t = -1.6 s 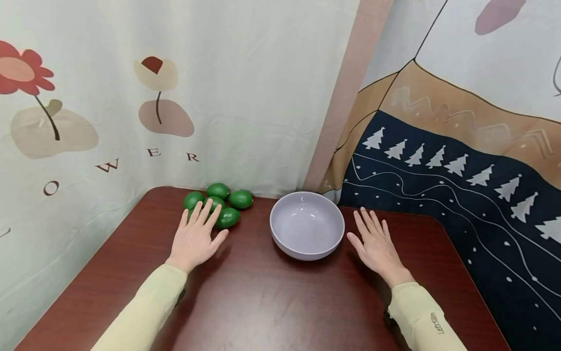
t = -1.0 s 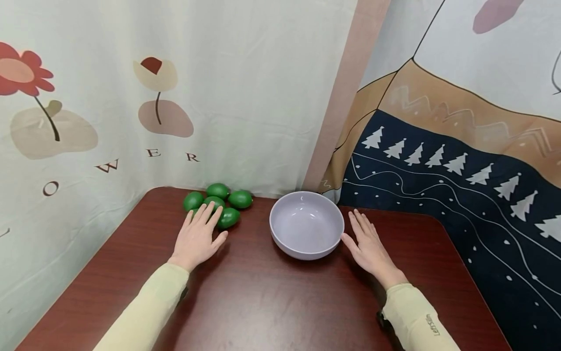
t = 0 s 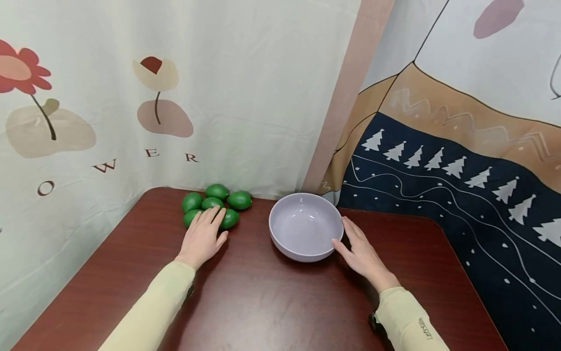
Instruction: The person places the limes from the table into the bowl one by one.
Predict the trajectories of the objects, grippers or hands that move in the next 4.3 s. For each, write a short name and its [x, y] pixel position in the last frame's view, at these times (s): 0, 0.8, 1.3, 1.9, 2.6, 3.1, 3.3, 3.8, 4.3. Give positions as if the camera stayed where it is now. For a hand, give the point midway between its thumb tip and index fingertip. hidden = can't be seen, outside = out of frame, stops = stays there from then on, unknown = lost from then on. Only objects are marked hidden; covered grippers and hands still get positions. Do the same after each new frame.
green lime: [227, 218] [227, 218] [227, 218] [228, 219] [231, 219] [233, 218] [236, 217] [244, 214] [248, 211]
left hand: [217, 221] [218, 221] [220, 222] [221, 221] [222, 220] [225, 219] [228, 218] [234, 215] [240, 213]

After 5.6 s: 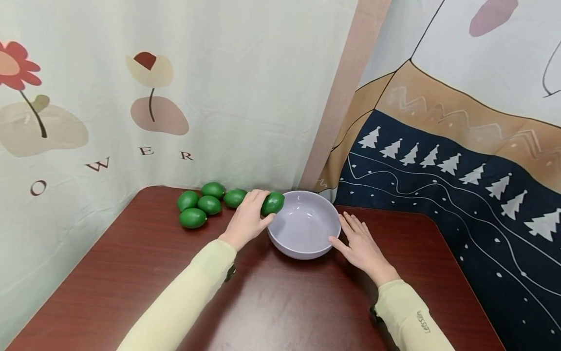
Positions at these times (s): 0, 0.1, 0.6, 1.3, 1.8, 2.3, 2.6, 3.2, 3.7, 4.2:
green lime: [272, 204] [275, 204] [283, 204] [290, 208] [294, 211] [292, 212] stops
left hand: [265, 205] [267, 205] [276, 205] [283, 209] [287, 211] [285, 214] [285, 214] [285, 215] [287, 213] [284, 209]

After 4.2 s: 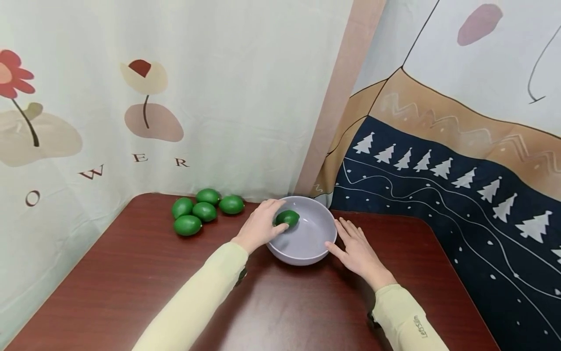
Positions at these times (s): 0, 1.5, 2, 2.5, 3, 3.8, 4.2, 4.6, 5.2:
left hand: [280, 214] [229, 218] [208, 220] [188, 223] [178, 226] stops

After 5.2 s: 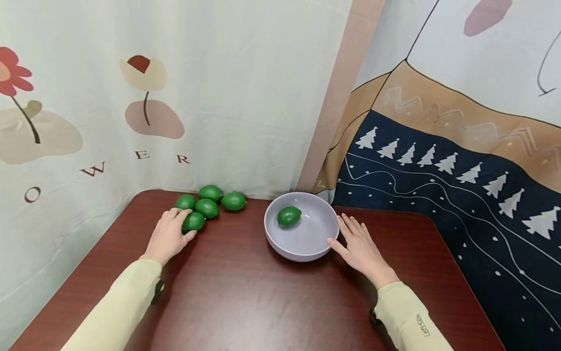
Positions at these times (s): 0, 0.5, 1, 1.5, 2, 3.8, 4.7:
green lime: [193, 222] [195, 222] [200, 221] [209, 220] [214, 218] [248, 212] [266, 216]
left hand: [183, 222] [186, 221] [192, 220] [202, 219] [207, 218] [242, 214] [261, 218]

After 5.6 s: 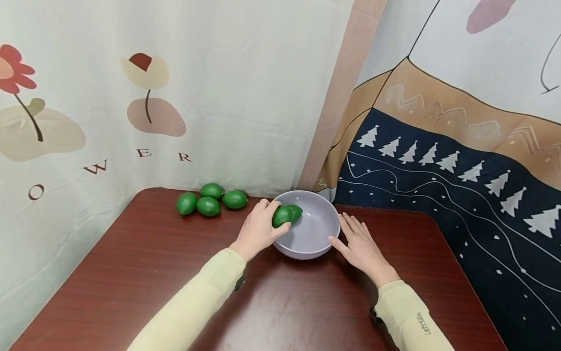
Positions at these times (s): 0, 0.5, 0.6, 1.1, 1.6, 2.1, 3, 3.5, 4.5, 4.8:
green lime: [281, 217] [285, 221] [286, 222] [287, 225] [287, 227] [288, 228] [292, 236] stops
left hand: [277, 217] [280, 223] [280, 224] [281, 225] [281, 228] [281, 228] [280, 222] [274, 220] [255, 218] [247, 217]

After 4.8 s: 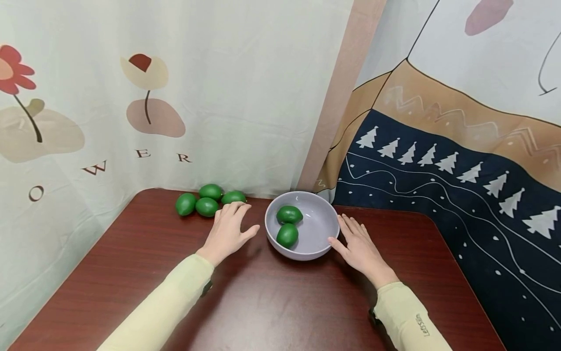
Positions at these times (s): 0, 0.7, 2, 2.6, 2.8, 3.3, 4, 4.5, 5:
left hand: [247, 217] [225, 215] [195, 207] [187, 204] [185, 203] [182, 202] stops

